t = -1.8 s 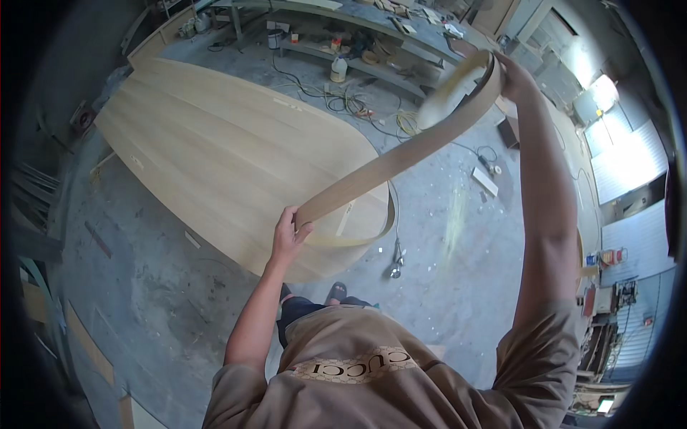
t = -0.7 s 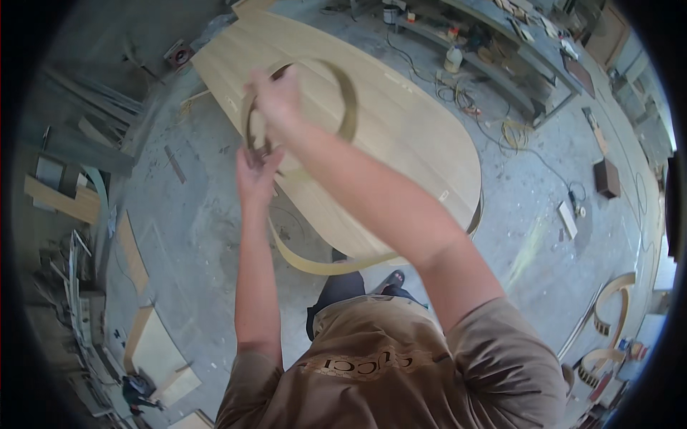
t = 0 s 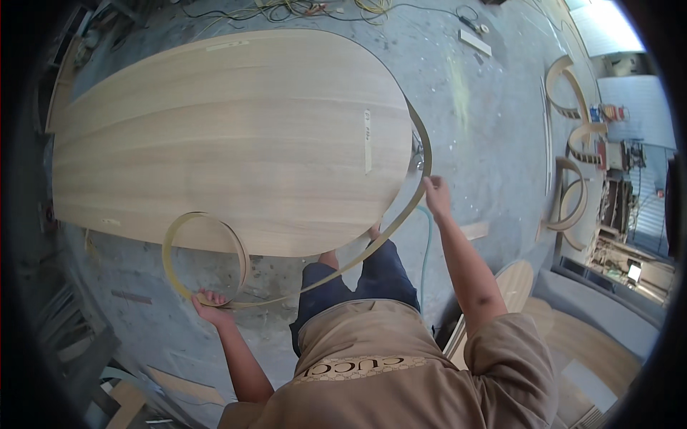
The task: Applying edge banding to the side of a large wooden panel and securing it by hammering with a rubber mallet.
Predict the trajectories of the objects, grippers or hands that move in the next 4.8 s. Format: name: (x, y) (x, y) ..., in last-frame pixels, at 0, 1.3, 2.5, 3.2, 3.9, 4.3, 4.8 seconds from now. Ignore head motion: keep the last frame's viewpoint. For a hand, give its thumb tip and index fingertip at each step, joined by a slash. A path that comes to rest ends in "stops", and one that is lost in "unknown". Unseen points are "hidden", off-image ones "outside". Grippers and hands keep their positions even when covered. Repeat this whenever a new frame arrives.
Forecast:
wood veneer edge banding strip: (290, 294) (382, 219) (411, 209) (404, 217) (406, 216) (406, 212) (379, 230)
left hand: (191, 293)/(201, 287) (306, 106)/(298, 87) (396, 104)/(394, 100) unknown
right hand: (423, 177)/(429, 177) (424, 170)/(422, 181) (405, 176)/(394, 191) (402, 176)/(392, 190) (396, 177)/(386, 192) (397, 176)/(391, 191) (402, 178)/(398, 188)

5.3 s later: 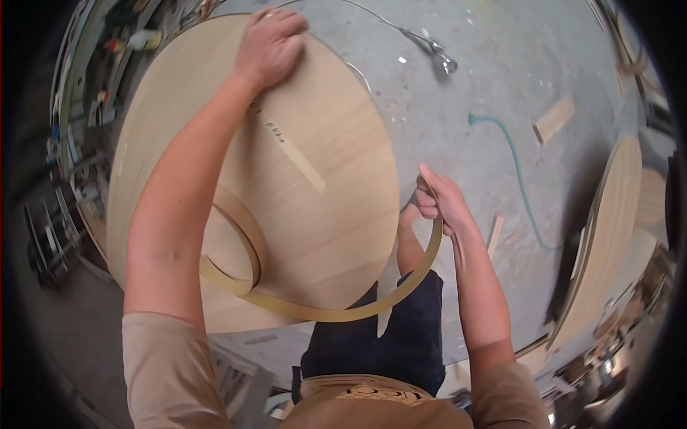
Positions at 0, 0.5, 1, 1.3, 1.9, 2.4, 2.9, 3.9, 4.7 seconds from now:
wood veneer edge banding strip: (349, 314) (364, 310) (363, 312) (362, 312) (358, 313) (340, 317) (337, 325) (327, 338) (317, 337)
left hand: (297, 35)/(300, 29) (346, 80)/(353, 73) (343, 76)/(351, 69) (344, 76)/(350, 69) (349, 71)/(351, 67) (373, 146)/(375, 130) (392, 202)/(395, 193) (394, 186)/(394, 178) (398, 184)/(398, 177)
right hand: (426, 162)/(434, 190) (411, 220)/(399, 241) (395, 222)/(391, 246) (391, 223)/(388, 247) (379, 225)/(380, 246) (387, 230)/(381, 251) (395, 276)/(388, 289) (365, 273)/(352, 288) (362, 270)/(344, 285)

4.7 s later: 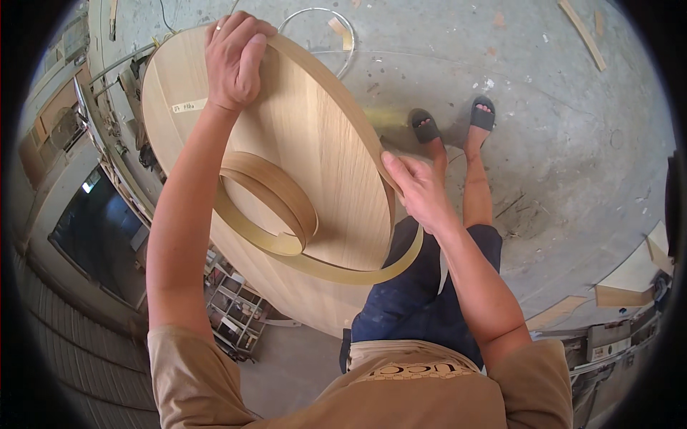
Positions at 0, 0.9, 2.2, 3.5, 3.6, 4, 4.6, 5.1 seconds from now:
wood veneer edge banding strip: (354, 277) (351, 274) (367, 288) (354, 293) (353, 293) (334, 296) (351, 308) (358, 311)
left hand: (260, 36)/(270, 31) (262, 37)/(270, 31) (360, 159)/(381, 135) (360, 233)/(369, 192) (344, 243)/(353, 218) (233, 248)/(231, 242) (326, 209)/(350, 183) (370, 211)/(389, 196)
right hand: (388, 152)/(393, 188) (342, 133)/(355, 113) (415, 206)/(412, 230) (393, 201)/(389, 222) (393, 201)/(388, 220) (401, 200)/(396, 221) (398, 226)/(393, 244) (386, 227)/(379, 244)

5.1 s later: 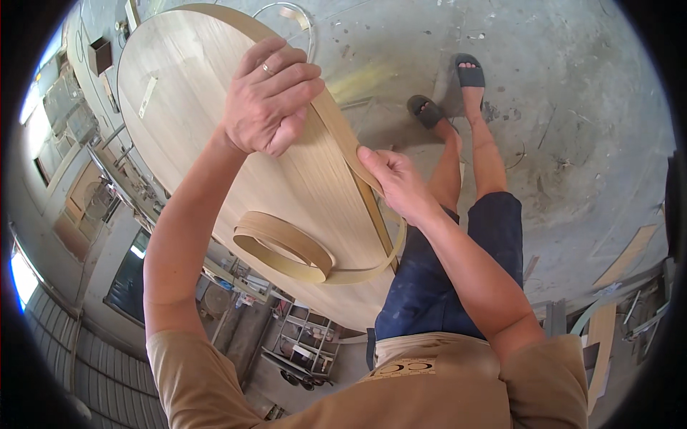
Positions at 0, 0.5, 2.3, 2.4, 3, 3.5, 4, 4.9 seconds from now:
wood veneer edge banding strip: (349, 277) (344, 283) (375, 279) (384, 294) (407, 294) (415, 320) stops
left hand: (300, 111)/(317, 84) (304, 106)/(312, 85) (280, 285)/(272, 276) (322, 301)/(318, 297) (381, 315)/(398, 308) (372, 324)/(379, 315) (392, 247)/(357, 226) (384, 246)/(322, 224)
right hand: (363, 149)/(367, 180) (359, 147)/(362, 177) (403, 201)/(405, 219) (421, 213)/(423, 231) (434, 265)/(429, 277) (446, 272)/(442, 280) (426, 275)/(422, 281) (398, 281)/(395, 287)

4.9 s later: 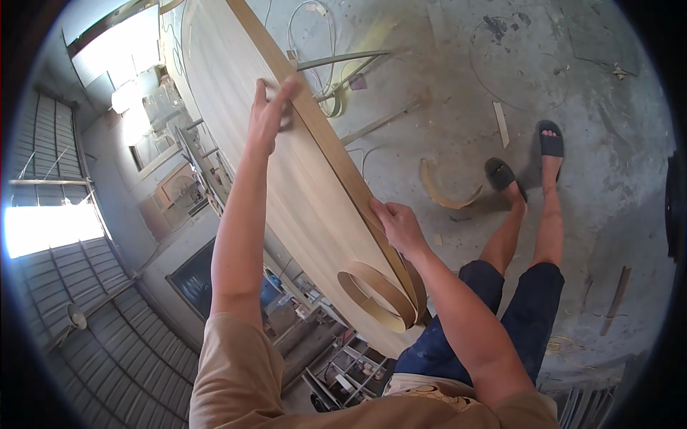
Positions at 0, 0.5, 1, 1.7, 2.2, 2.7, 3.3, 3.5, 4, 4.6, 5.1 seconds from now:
wood veneer edge banding strip: (399, 290) (400, 289) (398, 287) (398, 285) (397, 281) (393, 289) (388, 295) (385, 295) (406, 306) (428, 314) (426, 322)
left hand: (293, 81)/(262, 87) (306, 91)/(264, 86) (306, 93)/(263, 86) (278, 45)/(252, 48) (257, 13)/(231, 20) (331, 128)/(282, 100) (353, 164)/(300, 131) (352, 158)/(301, 127) (359, 149)/(306, 125) (385, 266)/(369, 231) (377, 317)/(378, 313)
right hand: (374, 200)/(381, 225) (369, 202)/(378, 227) (368, 201)/(378, 225) (371, 202)/(381, 228) (373, 203)/(382, 227) (377, 200)/(384, 225) (377, 198)/(385, 225) (377, 196)/(386, 222) (415, 212)/(422, 236) (447, 238)/(448, 260) (450, 251)/(448, 269)

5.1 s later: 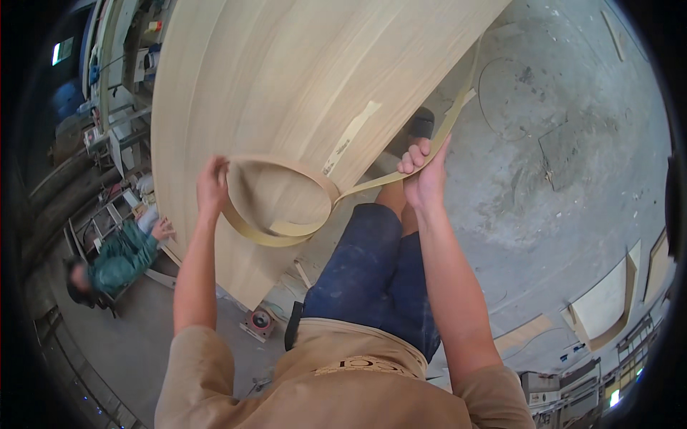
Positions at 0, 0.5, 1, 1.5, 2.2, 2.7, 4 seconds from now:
wood veneer edge banding strip: (339, 197) (316, 227) (328, 254) (338, 275) (275, 260) (289, 273) (290, 271)
left hand: (234, 158)/(237, 154) (231, 250)/(231, 246) (252, 281)/(256, 275) (275, 290)/(281, 298) (358, 148)/(343, 98) (426, 104)/(392, 54) (406, 98)/(391, 45)
right hand: (461, 137)/(436, 151) (449, 159)/(425, 169) (381, 222)/(363, 227) (377, 234)/(366, 240) (334, 208)/(320, 211) (324, 216)/(310, 222) (319, 213)/(306, 221)

